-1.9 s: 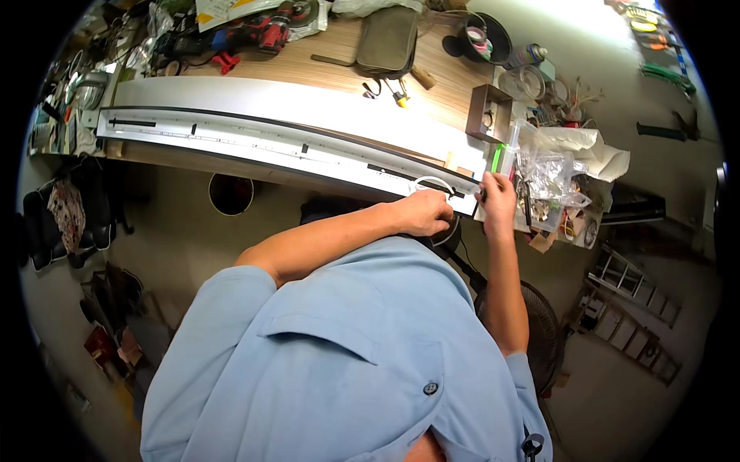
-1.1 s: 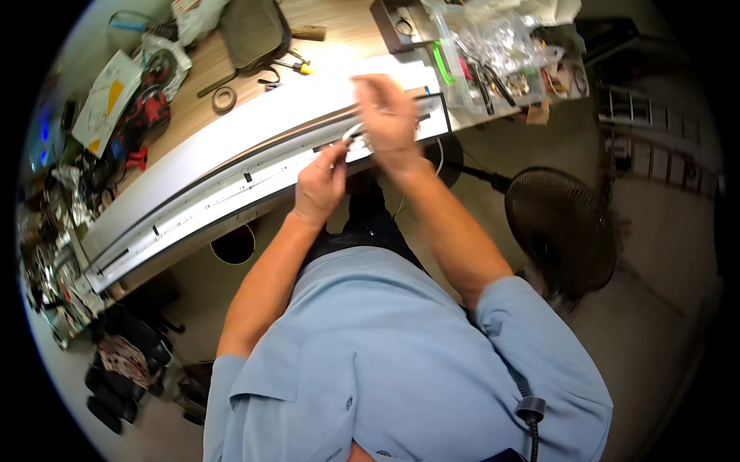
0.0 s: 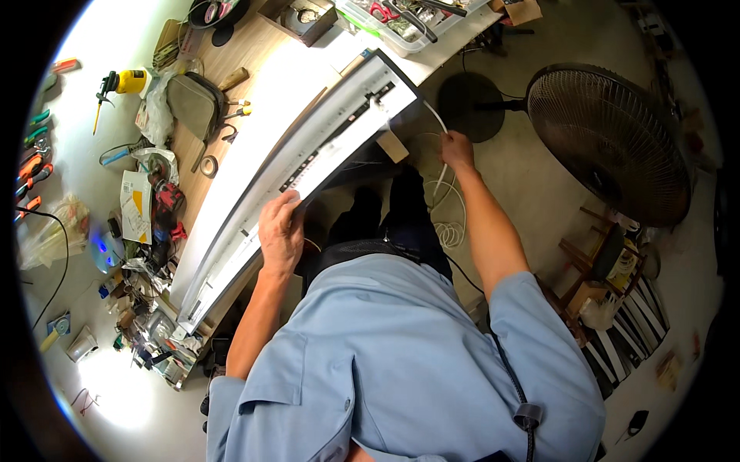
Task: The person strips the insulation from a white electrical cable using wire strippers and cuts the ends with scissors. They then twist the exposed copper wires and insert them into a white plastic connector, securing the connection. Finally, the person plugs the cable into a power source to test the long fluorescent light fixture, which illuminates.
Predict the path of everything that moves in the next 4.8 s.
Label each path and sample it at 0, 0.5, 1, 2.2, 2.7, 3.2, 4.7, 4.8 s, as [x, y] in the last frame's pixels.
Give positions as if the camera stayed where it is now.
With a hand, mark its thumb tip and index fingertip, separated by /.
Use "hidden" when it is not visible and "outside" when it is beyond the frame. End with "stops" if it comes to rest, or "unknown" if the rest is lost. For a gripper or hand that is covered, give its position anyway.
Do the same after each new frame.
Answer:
white electrical cable: [442, 125] [414, 173] [408, 185] [425, 192] [377, 223] [297, 233] [274, 232] [275, 232]
left hand: [302, 209]/[299, 203] [297, 205]/[293, 201] [307, 188]/[301, 170] [401, 102]/[400, 83] [369, 234]/[400, 228] [307, 243]/[311, 247] [271, 317]/[277, 320] [276, 320]/[282, 322]
right hand: [440, 134]/[439, 141] [418, 186]/[423, 187] [415, 214]/[424, 214] [447, 219]/[445, 202] [361, 206]/[355, 201] [295, 200]/[294, 191] [391, 233]/[395, 225] [400, 216]/[405, 209]

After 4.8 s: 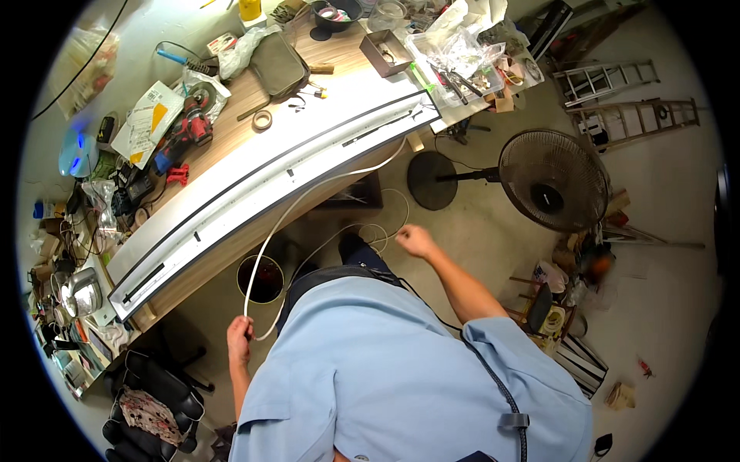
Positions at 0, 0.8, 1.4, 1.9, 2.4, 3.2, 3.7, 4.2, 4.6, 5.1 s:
long white light fixture with black rim: [291, 176] [291, 176] [291, 178] [296, 188] [293, 175] [193, 244] stops
white electrical cable: [284, 214] [298, 244] [274, 222] [236, 277] [242, 260] [307, 205] [297, 191] [274, 199] [270, 191] [266, 181]
metal wire strippers with black handles: [456, 83] [456, 83] [456, 83] [456, 83] [456, 83] [450, 79] [450, 79] [273, 132] [220, 184] [247, 171]
left hand: [246, 319]/[252, 324] [307, 350]/[317, 351] [263, 323]/[272, 328] [238, 306]/[246, 312] [238, 318]/[246, 325] [257, 346]/[266, 351] [259, 324]/[265, 332] [269, 224]/[271, 231] [246, 211]/[251, 196] [251, 196]/[265, 200]
right hand: [404, 222]/[406, 219] [373, 94]/[373, 84] [296, 158]/[299, 151] [298, 172]/[302, 167] [290, 156]/[293, 147] [441, 91]/[457, 78] [451, 82]/[436, 65] [290, 179]/[281, 168] [261, 211]/[253, 180] [299, 220]/[276, 213]

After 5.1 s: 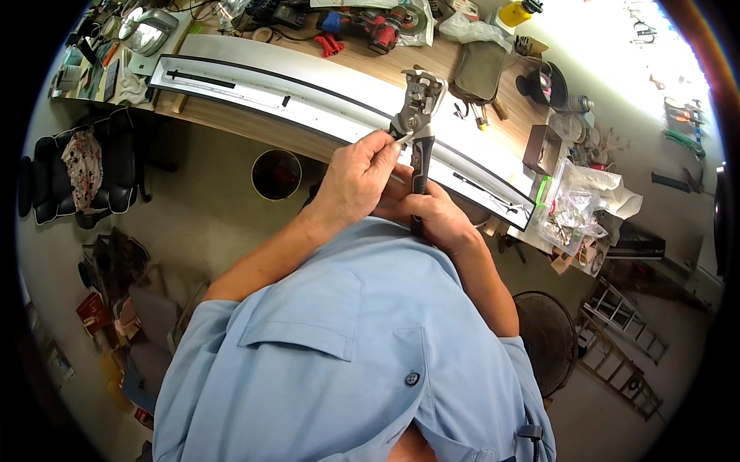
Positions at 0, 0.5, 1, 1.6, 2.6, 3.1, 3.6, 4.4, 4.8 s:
white electrical cable: [401, 140] [399, 146] [385, 147] [391, 149] [378, 163] [399, 180] [466, 227] [437, 207] [415, 214]
long coiled length of white cable: hidden hidden hidden hidden [418, 250] [418, 240] [445, 261] [441, 289] [448, 269]
metal wire strippers with black handles: [414, 125] [410, 132] [387, 133] [387, 133] [542, 214] [519, 279] [455, 288] [456, 356] [460, 315]
left hand: [398, 145]/[397, 157] [394, 154]/[388, 164] [375, 157]/[376, 164] [379, 157]/[372, 168] [263, 194]/[267, 198] [352, 213]/[347, 213] [423, 264]/[421, 270] [418, 214]/[407, 200] [385, 214]/[377, 207]
right hand: [402, 201]/[382, 170] [409, 208]/[388, 175] [389, 201]/[379, 195] [374, 184]/[380, 199] [516, 223]/[517, 219] [496, 278]/[502, 277] [443, 293]/[434, 289] [442, 356]/[440, 349] [441, 321]/[449, 324]

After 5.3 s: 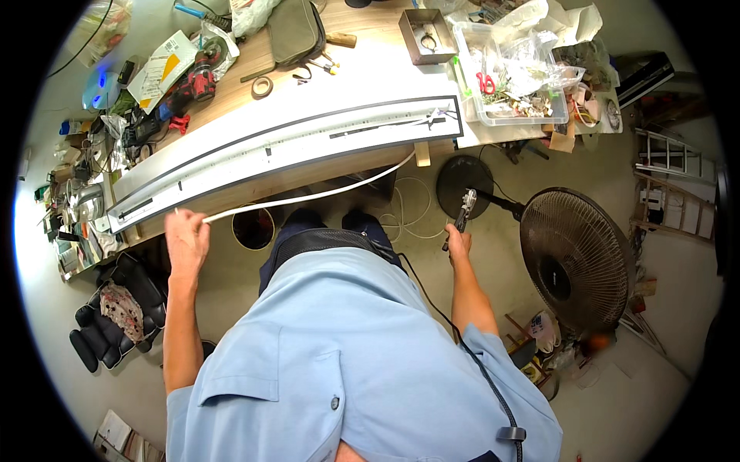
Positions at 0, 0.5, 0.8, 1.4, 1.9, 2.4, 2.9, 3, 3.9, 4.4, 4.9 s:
white electrical cable: [303, 199] [260, 178] [261, 168] [271, 177] [268, 190] [272, 195] [273, 207] [290, 219] [255, 239] [258, 233] [256, 239]
metal wire strippers with black handles: [462, 216] [432, 166] [318, 106] [282, 113] [293, 134] [308, 139] [338, 144] [357, 122] [156, 216] [156, 241] [159, 256]
left hand: [202, 220]/[199, 216] [216, 148]/[210, 128] [218, 112]/[223, 84] [245, 98]/[263, 90] [244, 96]/[275, 92] [239, 105]/[269, 98] [243, 131]/[264, 128] [253, 171]/[269, 172] [242, 251]/[249, 247] [241, 251]/[251, 245] [240, 257]/[249, 247]
right hand: [447, 226]/[449, 236] [414, 200]/[411, 179] [321, 161]/[309, 142] [294, 194]/[277, 167] [312, 193]/[286, 188] [294, 200]/[305, 217] [319, 211]/[300, 180] [330, 195]/[309, 148] [195, 267]/[186, 256] [185, 267]/[181, 268] [178, 274]/[178, 275]

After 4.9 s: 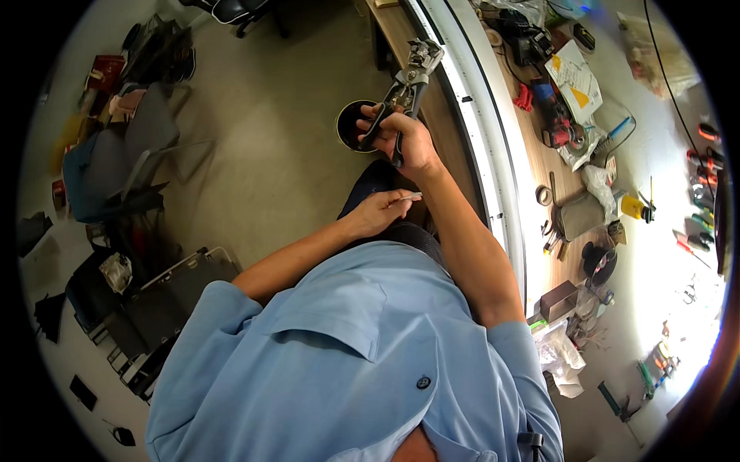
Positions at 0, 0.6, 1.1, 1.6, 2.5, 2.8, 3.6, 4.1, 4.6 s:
white electrical cable: [410, 198] [429, 214] [450, 252] [438, 239] [426, 232] [432, 239] [465, 224] [449, 193] [449, 189]
metal wire strippers with black handles: [407, 83] [525, 200] [504, 249] [493, 249] [482, 241] [539, 237] [526, 222] [509, 177] [502, 158]
left hand: [408, 202]/[414, 204] [460, 174]/[467, 171] [495, 211]/[514, 191] [484, 224]/[501, 213] [466, 217]/[485, 203] [472, 210]/[480, 204] [460, 229]/[451, 235] [443, 199]/[440, 214] [439, 193]/[419, 211]
right hand: [386, 120]/[373, 108] [504, 233]/[491, 225] [495, 284]/[469, 272] [485, 292]/[462, 285] [470, 278]/[458, 283] [514, 267]/[498, 248] [499, 252]/[488, 222] [491, 216]/[470, 187] [480, 205]/[460, 177]

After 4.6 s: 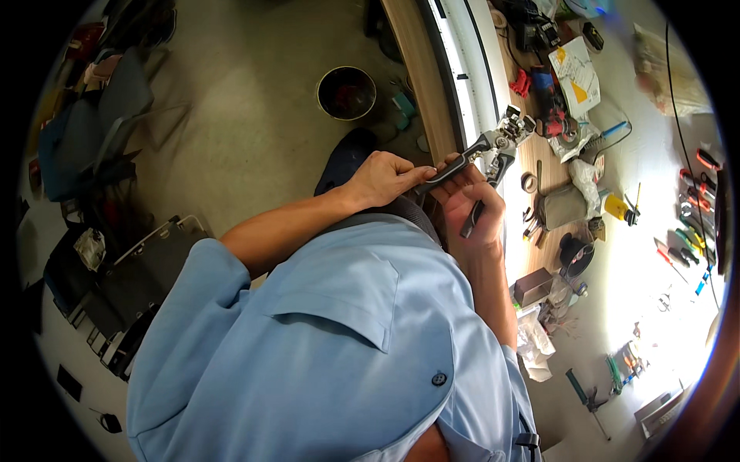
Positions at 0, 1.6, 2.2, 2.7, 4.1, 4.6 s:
white electrical cable: [437, 169] hidden [484, 249] [505, 294] [517, 307] [507, 316]
metal wire strippers with black handles: [498, 144] [464, 83] [538, 259] [546, 263] stops
left hand: [426, 172]/[403, 189] [414, 156]/[407, 159] [518, 219]/[514, 223] [536, 261]/[520, 273] [528, 305]/[511, 308] [522, 318]/[511, 316]
right hand: [471, 190]/[451, 158] [437, 136]/[428, 127] [530, 253]/[527, 273] [552, 274]/[548, 266] [511, 331]/[521, 331] [516, 332]/[512, 323]

